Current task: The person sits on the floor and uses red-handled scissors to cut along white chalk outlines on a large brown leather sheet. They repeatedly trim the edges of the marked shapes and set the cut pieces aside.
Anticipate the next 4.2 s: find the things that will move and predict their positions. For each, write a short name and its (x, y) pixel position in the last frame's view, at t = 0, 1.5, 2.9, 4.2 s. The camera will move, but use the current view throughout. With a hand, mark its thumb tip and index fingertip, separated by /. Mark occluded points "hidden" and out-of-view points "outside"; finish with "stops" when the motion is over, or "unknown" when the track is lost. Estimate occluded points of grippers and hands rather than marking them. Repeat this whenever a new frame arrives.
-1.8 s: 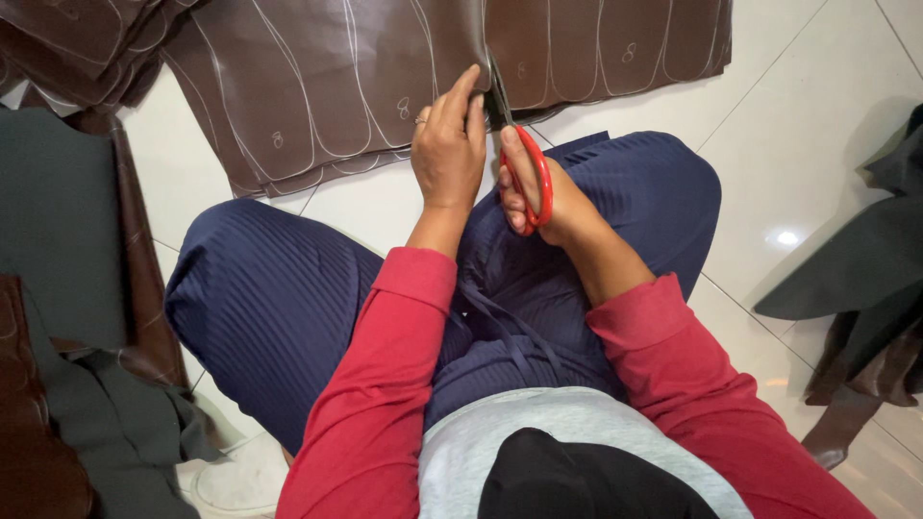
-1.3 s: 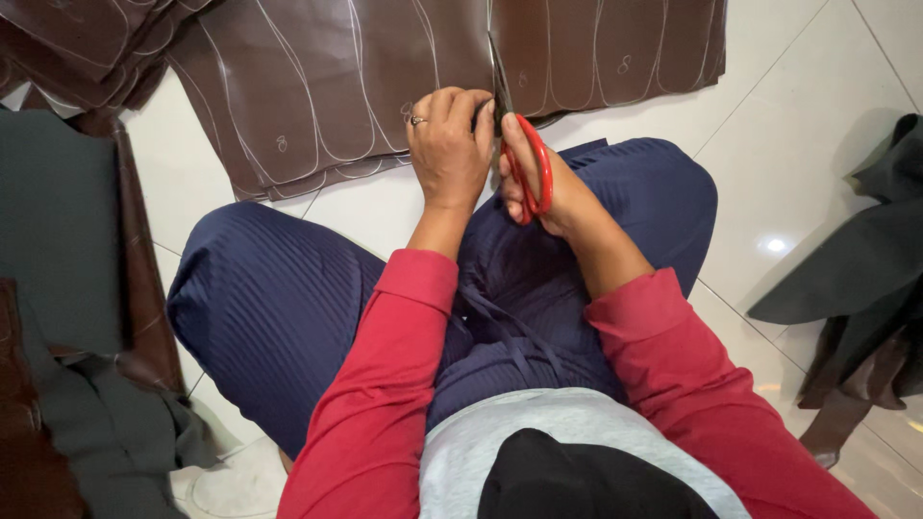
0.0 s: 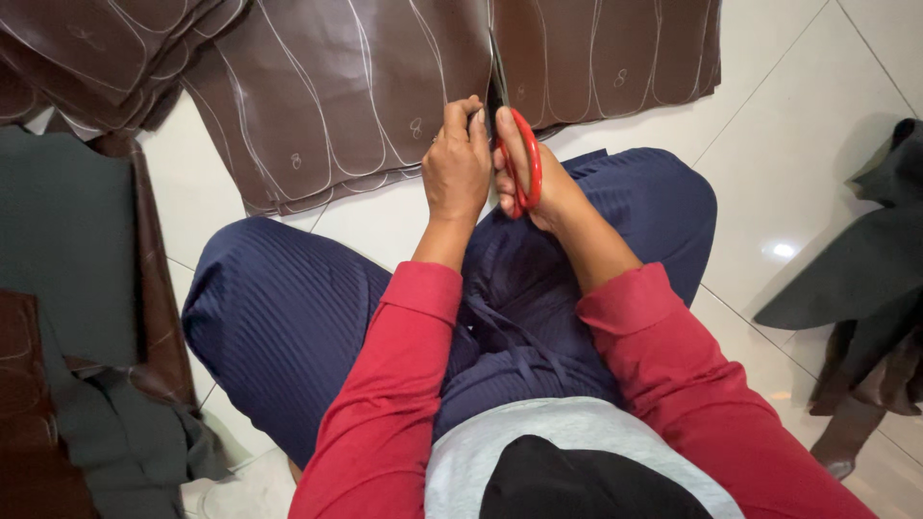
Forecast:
red-handled scissors: (511, 130) (491, 84) (502, 52) (505, 7)
chalk-marked brown leather piece: (343, 92) (340, 61) (327, 67) (328, 57)
left hand: (480, 115)/(473, 105) (435, 114)/(432, 106) (420, 123)/(413, 108) (430, 125)/(425, 114)
right hand: (507, 110)/(500, 164) (492, 61)/(477, 122) (492, 29)/(498, 92) outside/(505, 58)

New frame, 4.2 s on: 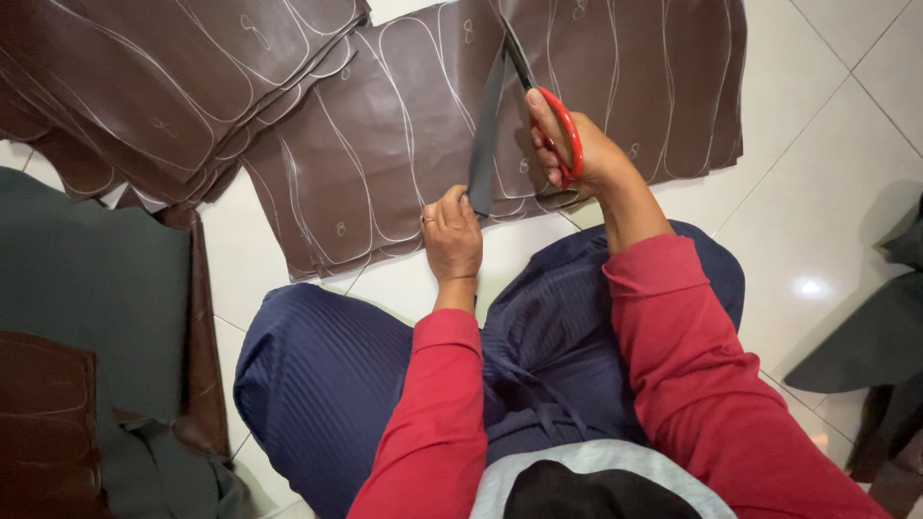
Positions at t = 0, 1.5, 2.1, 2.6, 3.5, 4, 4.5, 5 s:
red-handled scissors: (541, 104) (531, 49) (591, 116) (772, 38) (734, 20) (723, 11) (714, 10) (623, 62)
chalk-marked brown leather piece: (375, 141) (379, 136) (414, 108) (612, 65) (593, 67) (629, 48) (456, 39) (253, 28)
chalk-marked brown leather sheet: (635, 87) (635, 87) (635, 87) hidden hidden (673, 44) hidden hidden
left hand: (466, 198)/(461, 188) (467, 198)/(463, 187) (530, 107)/(526, 88) (701, 142)/(708, 84) (524, 77)/(487, 56) (566, 6)/(551, 5) unknown
right hand: (532, 91)/(540, 145) (514, 39)/(526, 92) (590, 99)/(570, 117) (824, 4)/(733, 55) outside/(708, 35) outside/(696, 36) outside/(691, 34) (605, 83)/(635, 92)

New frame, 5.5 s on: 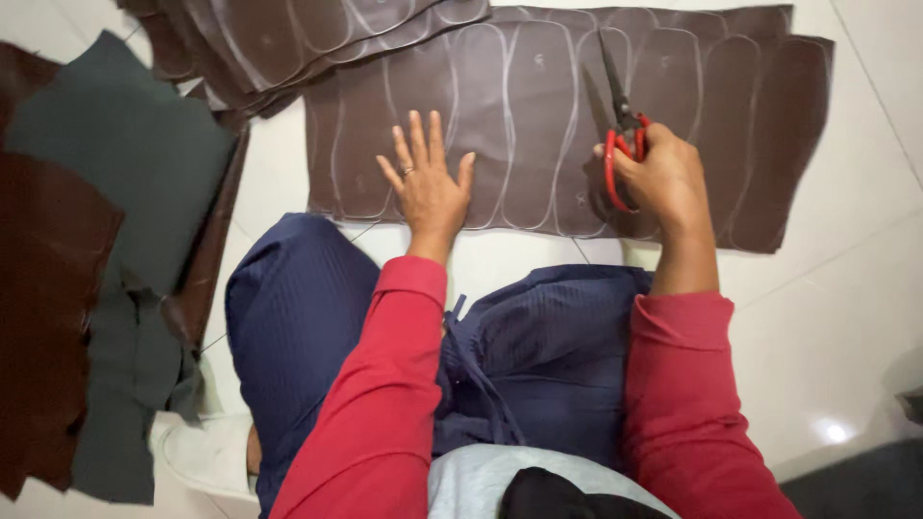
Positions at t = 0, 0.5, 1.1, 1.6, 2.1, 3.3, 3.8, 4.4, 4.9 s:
red-handled scissors: (623, 130) (611, 137) (582, 150) (565, 137) (538, 119) (565, 120) (531, 130) (576, 121) (588, 116)
left hand: (473, 157)/(432, 113) (376, 148)/(315, 153) (357, 172)/(287, 175) (544, 153)/(524, 97) (528, 143)/(513, 90) (547, 154)/(522, 100) (594, 134)/(570, 83) (591, 133)/(579, 89) (550, 175)/(539, 141)
right hand: (600, 149)/(638, 156) (596, 157)/(632, 152) (574, 165)/(599, 158) (556, 155)/(585, 142) (537, 141)/(564, 126) (605, 138)/(597, 92) (533, 158)/(545, 141) (559, 132)/(569, 128) (568, 131)/(576, 134)

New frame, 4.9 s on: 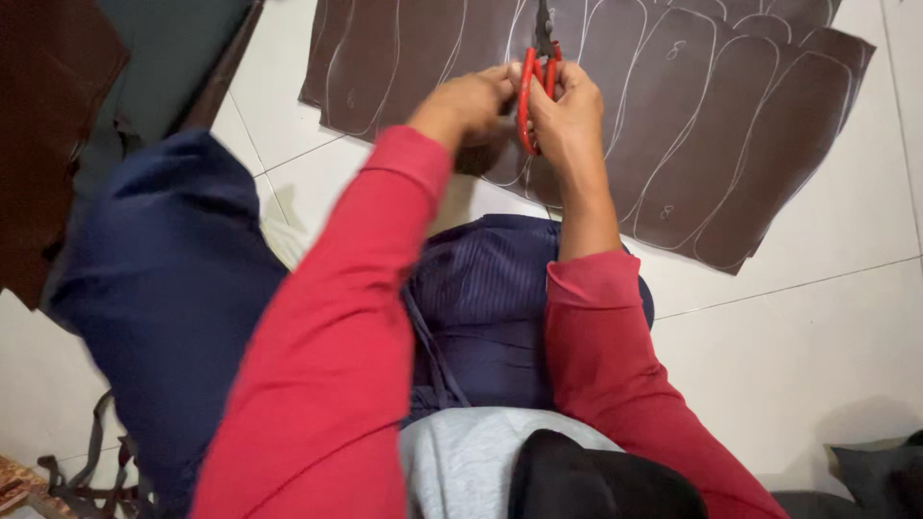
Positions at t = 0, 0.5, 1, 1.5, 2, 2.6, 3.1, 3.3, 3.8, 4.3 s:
red-handled scissors: (542, 61) (545, 86) (547, 69) (549, 65) (551, 76) (545, 94) (527, 105) (538, 102) (410, 200) (379, 250)
long chalk-marked brown leather sheet: (591, 101) (591, 101) (591, 101) (591, 101) (591, 101) (591, 101) (591, 101) (591, 101) (591, 101) (500, 114)
left hand: (508, 122)/(510, 90) (382, 99)/(365, 84) (482, 128)/(455, 52) (477, 125)/(449, 45) (454, 91)/(449, 64) (459, 163)/(448, 84) (437, 154)/(434, 94) (427, 166)/(428, 91) (406, 139)/(416, 93) (392, 136)/(390, 120)
right hand: (516, 68)/(531, 79) (529, 100)/(565, 84) (537, 85)/(567, 61) (550, 97)/(567, 65) (548, 99)/(566, 58) (549, 117)/(568, 84) (526, 128)/(551, 107) (517, 115)/(549, 119) (407, 203)/(395, 214) (385, 243)/(361, 262)

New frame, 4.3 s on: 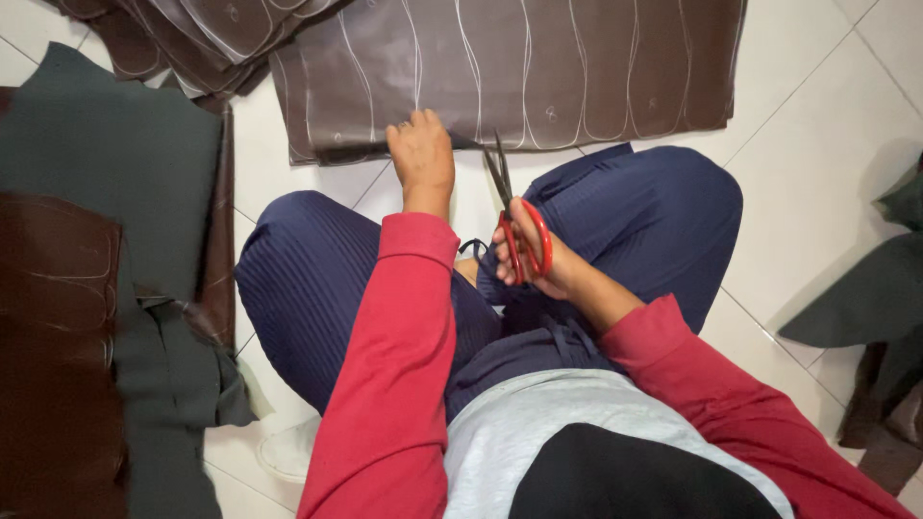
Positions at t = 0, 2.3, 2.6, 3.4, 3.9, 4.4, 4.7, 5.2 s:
red-handled scissors: (515, 216) outside (603, 65) (514, 203) (507, 177) (507, 169) stops
long chalk-marked brown leather sheet: (512, 69) (507, 48) (507, 57) (495, 74) (498, 80) (500, 83) stops
right hand: (522, 203)/(498, 240) outside (599, 80)/(628, 56) (510, 194)/(497, 235) (503, 163)/(497, 212) (500, 153)/(502, 201) (505, 158)/(501, 206) (503, 151)/(502, 197)

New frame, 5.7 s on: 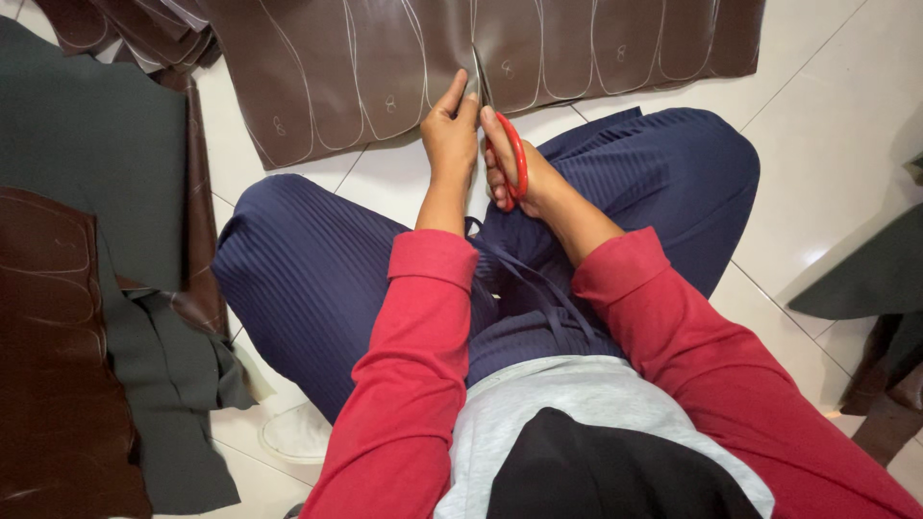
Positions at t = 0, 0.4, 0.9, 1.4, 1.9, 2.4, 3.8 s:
red-handled scissors: (496, 130) (496, 133) (494, 123) (493, 101) (490, 107) (486, 76) (497, 40)
long chalk-marked brown leather sheet: (487, 52) (487, 52) (485, 47) (487, 45) (486, 48) (484, 33) (490, 21)
left hand: (473, 93)/(463, 71) (472, 94)/(463, 72) (469, 92)/(459, 69) (468, 90)/(459, 66) (461, 91)/(455, 68) (454, 94)/(451, 69) (449, 98)/(446, 70)
right hand: (490, 108)/(493, 160) (487, 111)/(491, 162) (484, 100)/(486, 151) (484, 73)/(482, 127) (479, 81)/(480, 134) (481, 49)/(480, 110) (488, 11)/(494, 77)

